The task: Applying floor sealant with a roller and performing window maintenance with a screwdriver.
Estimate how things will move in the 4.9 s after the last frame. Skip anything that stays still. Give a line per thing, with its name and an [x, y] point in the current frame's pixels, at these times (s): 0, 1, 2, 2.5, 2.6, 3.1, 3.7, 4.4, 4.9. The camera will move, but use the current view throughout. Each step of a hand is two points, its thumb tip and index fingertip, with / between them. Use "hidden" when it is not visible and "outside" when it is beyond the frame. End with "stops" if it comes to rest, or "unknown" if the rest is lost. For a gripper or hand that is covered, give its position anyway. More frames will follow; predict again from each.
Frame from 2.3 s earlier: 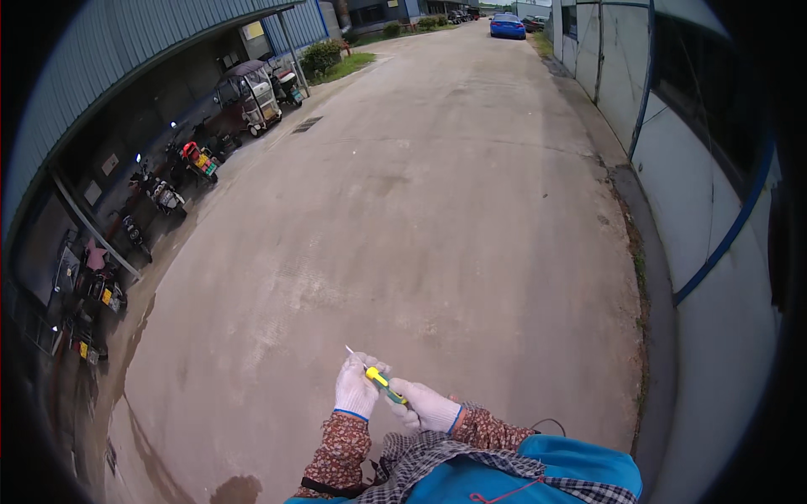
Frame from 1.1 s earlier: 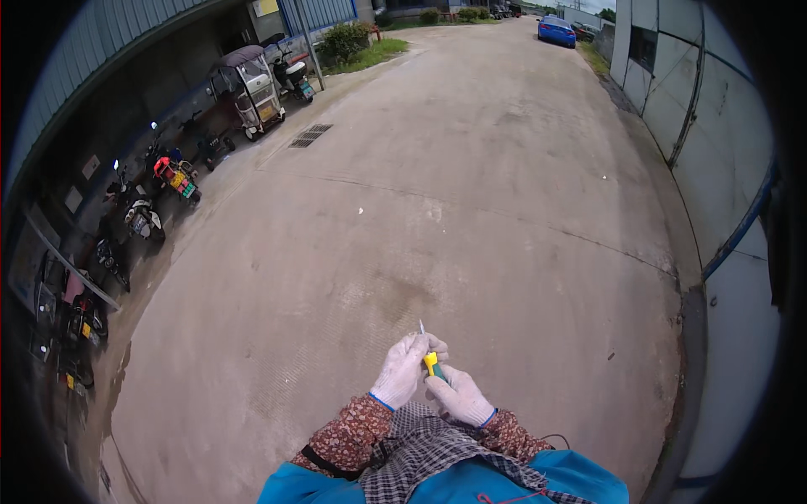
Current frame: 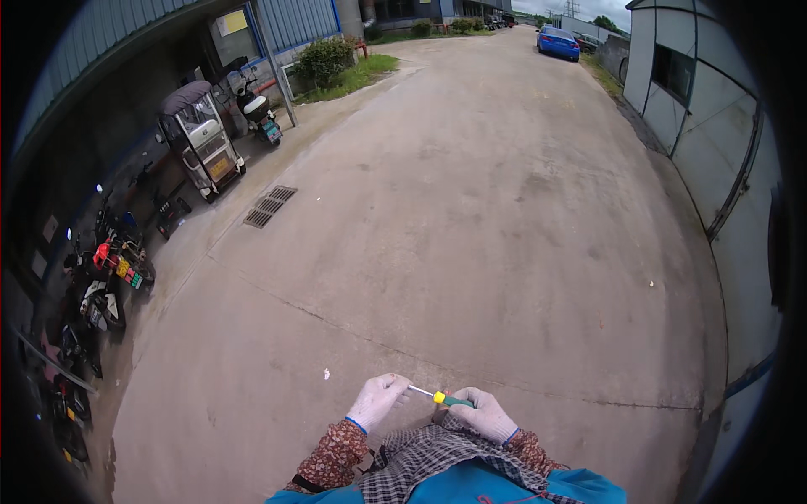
yellow and green screwdriver: [440, 398] [440, 254] [444, 247] [446, 495] outside outside outside outside outside
left hand: [405, 381]/[409, 388] [427, 232]/[421, 243] [472, 238]/[461, 233] [501, 501]/[481, 492] outside outside outside outside outside
right hand: [455, 409]/[455, 406] [439, 256]/[434, 267] [441, 244]/[431, 245] [447, 502]/[449, 483] outside outside outside outside outside

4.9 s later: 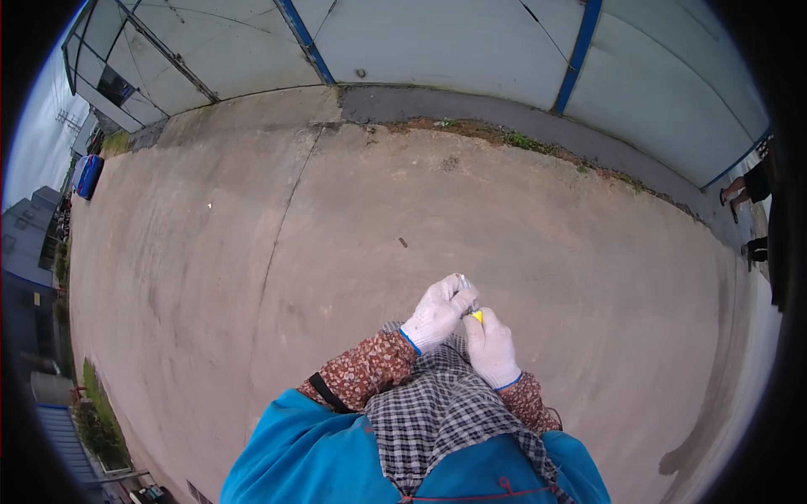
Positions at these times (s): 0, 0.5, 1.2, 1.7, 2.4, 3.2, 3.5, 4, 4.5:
yellow and green screwdriver: [478, 316] [457, 304] [449, 319] [422, 301] [369, 329] [301, 321] [279, 323] [237, 362] [195, 350]
left hand: [471, 293]/[471, 301] [445, 277]/[449, 285] [425, 289]/[433, 297] [394, 300]/[404, 296] [348, 347]/[356, 352] [302, 324]/[319, 326] [280, 328]/[294, 332] [239, 369]/[251, 367] [200, 374]/[207, 372]
right hand: [470, 317]/[469, 325] [453, 308]/[454, 316] [450, 305]/[451, 331] [419, 313]/[431, 321] [373, 327]/[375, 330] [295, 319]/[301, 314] [277, 324]/[282, 320] [224, 344]/[230, 348] [185, 334]/[195, 336]

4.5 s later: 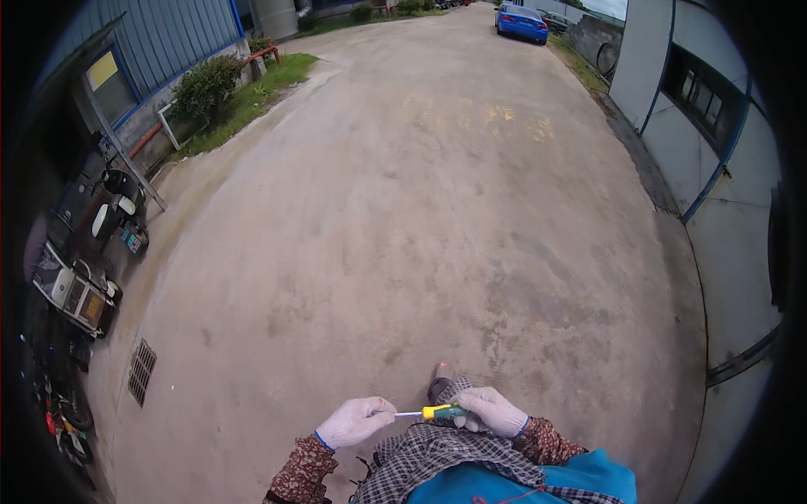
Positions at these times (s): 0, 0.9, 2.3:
yellow and green screwdriver: [430, 412] [402, 263] [403, 134]
left hand: [388, 414]/[390, 415] [369, 267]/[373, 284] [382, 131]/[382, 139]
right hand: [459, 399]/[453, 414] [428, 259]/[419, 253] [421, 132]/[420, 143]

